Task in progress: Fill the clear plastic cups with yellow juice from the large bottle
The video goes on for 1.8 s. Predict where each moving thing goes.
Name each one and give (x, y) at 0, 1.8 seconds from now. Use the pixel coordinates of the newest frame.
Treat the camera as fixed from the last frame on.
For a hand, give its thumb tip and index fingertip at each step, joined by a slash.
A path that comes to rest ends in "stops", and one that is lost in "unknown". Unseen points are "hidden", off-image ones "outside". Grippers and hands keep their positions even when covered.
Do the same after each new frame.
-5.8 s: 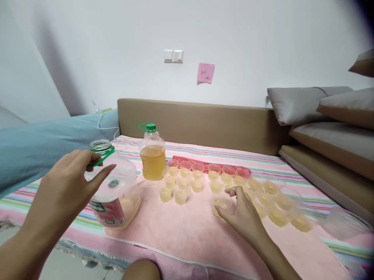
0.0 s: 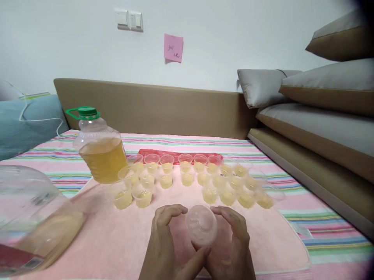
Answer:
left hand: (197, 241)/(180, 212) (182, 219)/(171, 197)

